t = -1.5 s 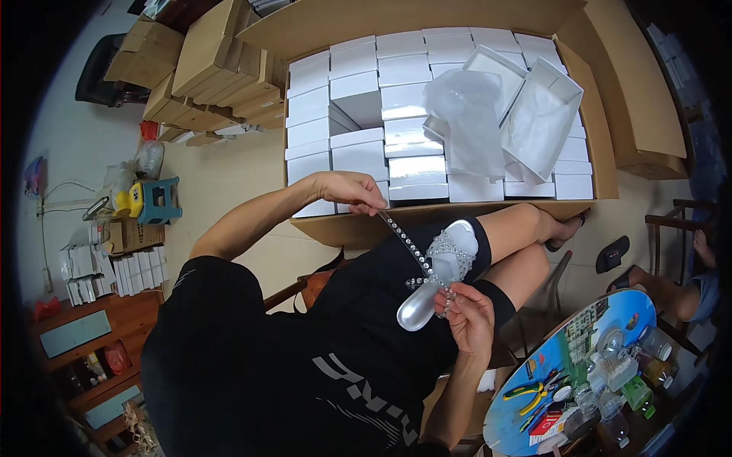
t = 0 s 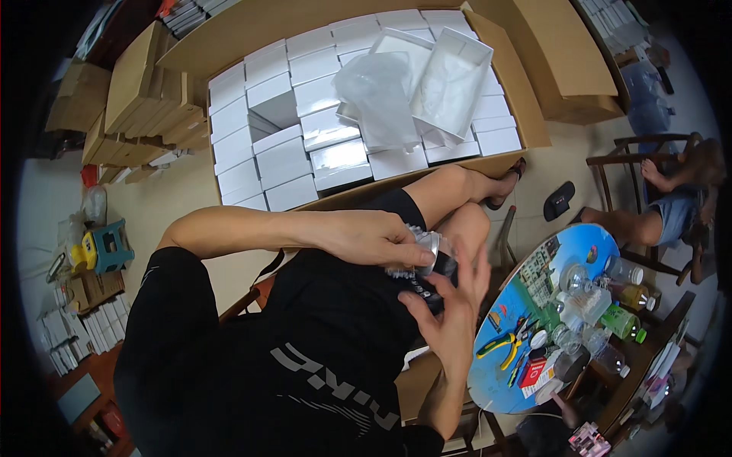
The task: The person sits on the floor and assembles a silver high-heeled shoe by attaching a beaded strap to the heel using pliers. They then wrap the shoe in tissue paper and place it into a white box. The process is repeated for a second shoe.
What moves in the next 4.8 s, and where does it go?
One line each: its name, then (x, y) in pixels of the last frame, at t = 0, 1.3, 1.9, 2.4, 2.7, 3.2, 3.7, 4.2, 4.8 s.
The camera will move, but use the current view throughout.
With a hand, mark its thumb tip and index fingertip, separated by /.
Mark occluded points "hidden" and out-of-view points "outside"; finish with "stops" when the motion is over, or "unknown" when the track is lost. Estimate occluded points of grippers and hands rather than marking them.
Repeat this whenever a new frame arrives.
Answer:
silver high-heeled sandal with beaded straps: (428, 256) (399, 263) (399, 261) (414, 273) (416, 279) stops
cotton swab: hidden hidden (518, 337) (491, 311) (471, 293) (454, 274) (457, 275) stops
left hand: (431, 262)/(397, 270) (408, 219)/(397, 250) (405, 239)/(389, 252) (430, 259)/(410, 263) (436, 265)/(415, 268) (436, 265)/(415, 268) (437, 264)/(414, 266) (437, 265)/(414, 267) (438, 268)/(408, 270)
right hand: (420, 288)/(434, 280) (431, 243)/(426, 229) (513, 345)/(517, 344) (530, 353)/(534, 352) (478, 303)/(479, 302) (462, 287)/(464, 288) (463, 287)/(465, 287) (466, 286)/(467, 289) (459, 284)/(456, 285)

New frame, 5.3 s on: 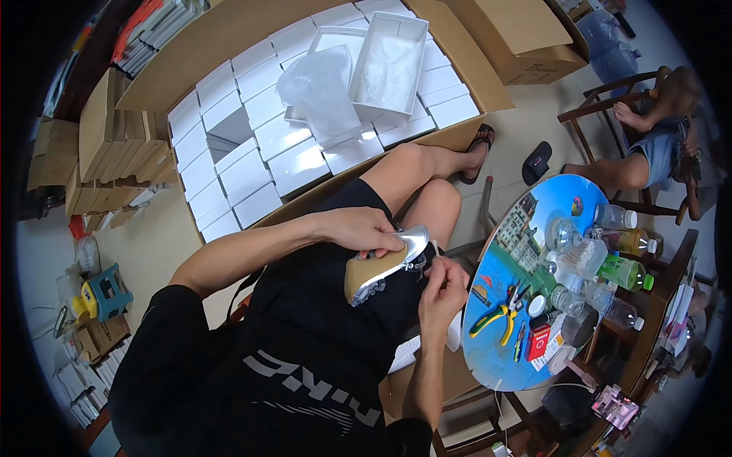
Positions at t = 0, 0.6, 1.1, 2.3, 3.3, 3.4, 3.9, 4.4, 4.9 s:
silver high-heeled sandal with beaded straps: (387, 263) (386, 260) (425, 244) (408, 267) (393, 242) (403, 250) (430, 236) (424, 236) (405, 220)
cotton swab: (436, 249) (444, 253) (537, 326) hidden hidden hidden hidden hidden hidden
small white wiping cloth: hidden hidden hidden hidden hidden hidden (443, 287) (479, 234) (409, 276)
left hand: (403, 247)/(373, 257) (401, 245)/(374, 258) (425, 294)/(411, 285) (375, 309)/(380, 303) (373, 261)/(367, 272) (374, 276)/(367, 276) (395, 279)/(379, 265) (387, 272)/(379, 247) (359, 230)/(376, 244)
right hand: (436, 262)/(434, 263) (441, 265)/(440, 265) (535, 332)/(526, 333) (424, 292)/(426, 283) (388, 270)/(393, 261) (426, 258)/(436, 255) (467, 291)/(477, 282) (465, 269)/(462, 247) (421, 278)/(421, 272)

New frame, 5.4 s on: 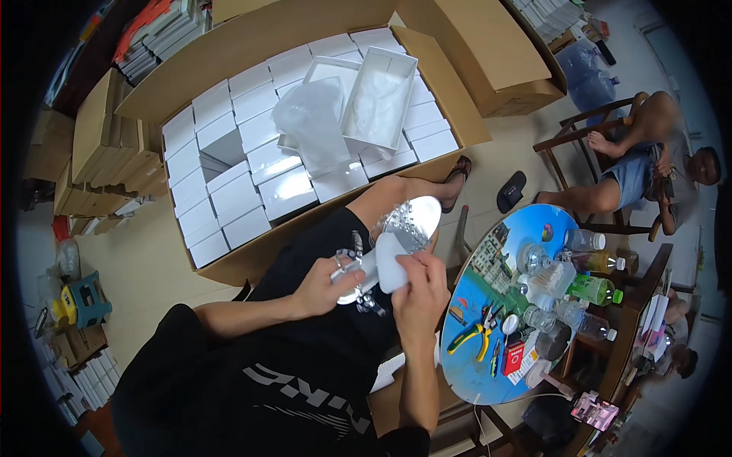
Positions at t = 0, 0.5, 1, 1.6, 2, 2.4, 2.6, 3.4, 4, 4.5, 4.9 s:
silver high-heeled sandal with beaded straps: (389, 247) (399, 257) (403, 280) (400, 231) (402, 229) (427, 232) (415, 233) (404, 319) (385, 324) (368, 321) (364, 310)
small white wiping cloth: (391, 262) (446, 225) hidden hidden hidden hidden hidden hidden hidden hidden hidden
white tissue shoe bag: (380, 104) (380, 104) (380, 104) (380, 104) (380, 104) (380, 104) (383, 98) (381, 226) (373, 236) (373, 242) (378, 243)
left hand: (360, 276)/(362, 280) (378, 296)/(371, 290) (364, 281)/(367, 296) (374, 280)/(376, 265) (373, 265)/(381, 262) (381, 182)/(381, 183) (382, 118)/(376, 111) (371, 190)/(378, 190) (336, 276)/(338, 263) (332, 249)/(337, 246) (332, 279)/(346, 272)
right hand: (408, 276)/(412, 260) (422, 244)/(446, 224) (377, 282)/(384, 262) (376, 286)/(395, 263) (387, 272)/(404, 244) (400, 255)/(419, 235) (395, 260)/(411, 238) (402, 361)/(403, 327) (383, 355)/(390, 331) (374, 345)/(369, 326) (370, 329)/(366, 310)

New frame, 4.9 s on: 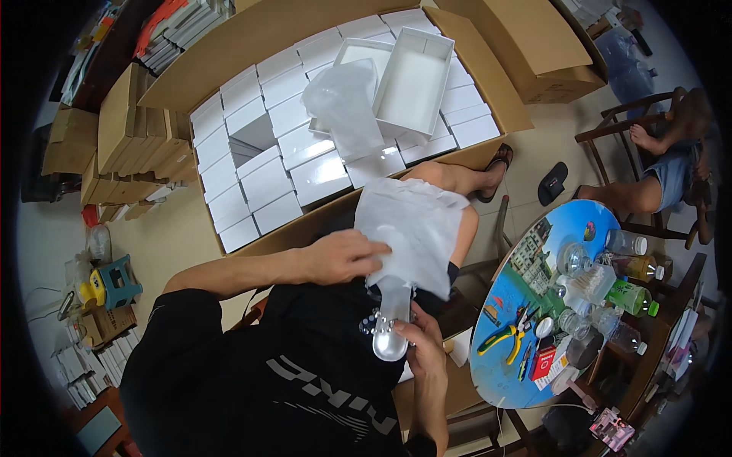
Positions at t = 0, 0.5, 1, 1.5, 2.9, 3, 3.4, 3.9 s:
silver high-heeled sandal with beaded straps: (393, 303) (408, 297) (419, 298) (428, 301) (461, 300) (459, 289) (437, 248) hidden
white tissue shoe bag: (411, 233) (431, 228) (440, 218) (436, 219) (459, 228) (453, 225) (443, 245) (430, 230)
left hand: (362, 270)/(377, 263) (391, 256)/(405, 250) (414, 240)/(451, 232) (410, 241)/(452, 223) (411, 290)/(433, 286) (406, 288)/(425, 280) (406, 331)/(431, 319) (390, 248)/(405, 209)
right hand: (398, 323)/(397, 302) (398, 316)/(421, 289) (414, 327)/(427, 293) (436, 326)/(430, 294) (475, 306)/(463, 286) (481, 296)/(471, 275) (446, 256)/(454, 242) (430, 263)/(440, 247)

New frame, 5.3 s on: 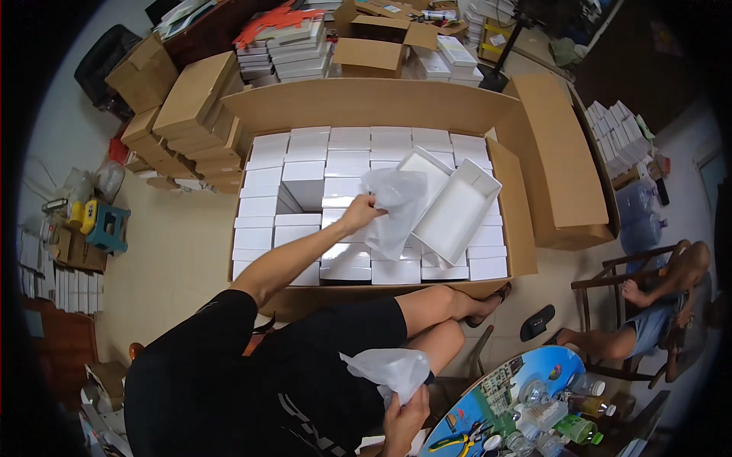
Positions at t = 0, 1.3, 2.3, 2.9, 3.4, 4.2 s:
white tissue shoe bag: (390, 370) (395, 388) (404, 390) (411, 370) (416, 353) (462, 306)
shoe wrapped in white tissue: (393, 209) (443, 234) stops
white ribbed packing sheet: hidden outside (354, 437) (474, 389) (416, 239) (478, 190)
left hand: (387, 214)/(386, 209) (362, 340)/(385, 348) (369, 352)/(386, 343) (398, 334)/(416, 316) (391, 214)/(393, 195) (457, 206)/(461, 202)
right hand: (394, 393)/(409, 381) (372, 417)/(383, 409) (351, 423)/(350, 424) (396, 352)/(404, 348) (434, 337)/(440, 332) (477, 346)/(494, 337)

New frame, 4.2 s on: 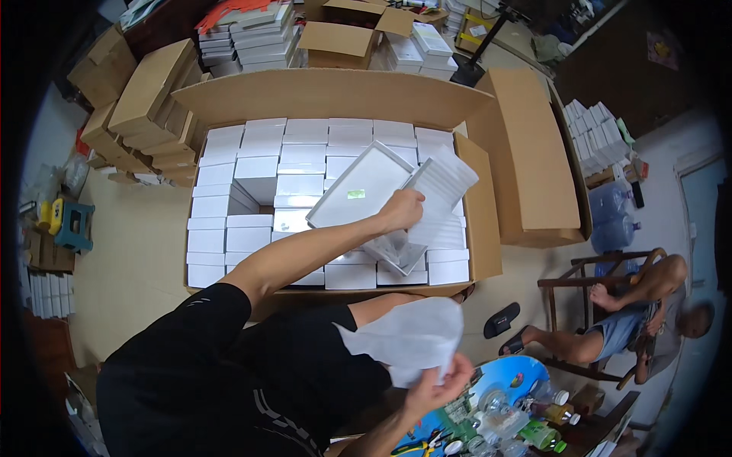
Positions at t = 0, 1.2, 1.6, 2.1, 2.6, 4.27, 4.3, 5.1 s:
white tissue shoe bag: (409, 337) (426, 195) (435, 189) (435, 189) hidden hidden hidden hidden
white shoe box: (419, 225) (419, 225) (415, 211) (424, 217) (418, 220) (270, 166) (263, 165) (236, 176)
white shoe box lid: (359, 192) (358, 191) (359, 192) (392, 165) (419, 215) (280, 145) (271, 143) hidden
left hand: (415, 208)/(421, 203) (373, 210)/(378, 192) (371, 223)/(377, 206) (363, 163)/(370, 142) (395, 214)/(392, 195) (239, 159)/(250, 175) (240, 158)/(251, 176) (248, 204)/(265, 165)
right hand: (431, 363)/(449, 354) (429, 195)/(440, 189) (423, 214)/(433, 208) (421, 210)/(436, 203) (426, 246)/(439, 239) (294, 161)/(288, 174) (291, 159)/(287, 172) (363, 338)/(363, 330)

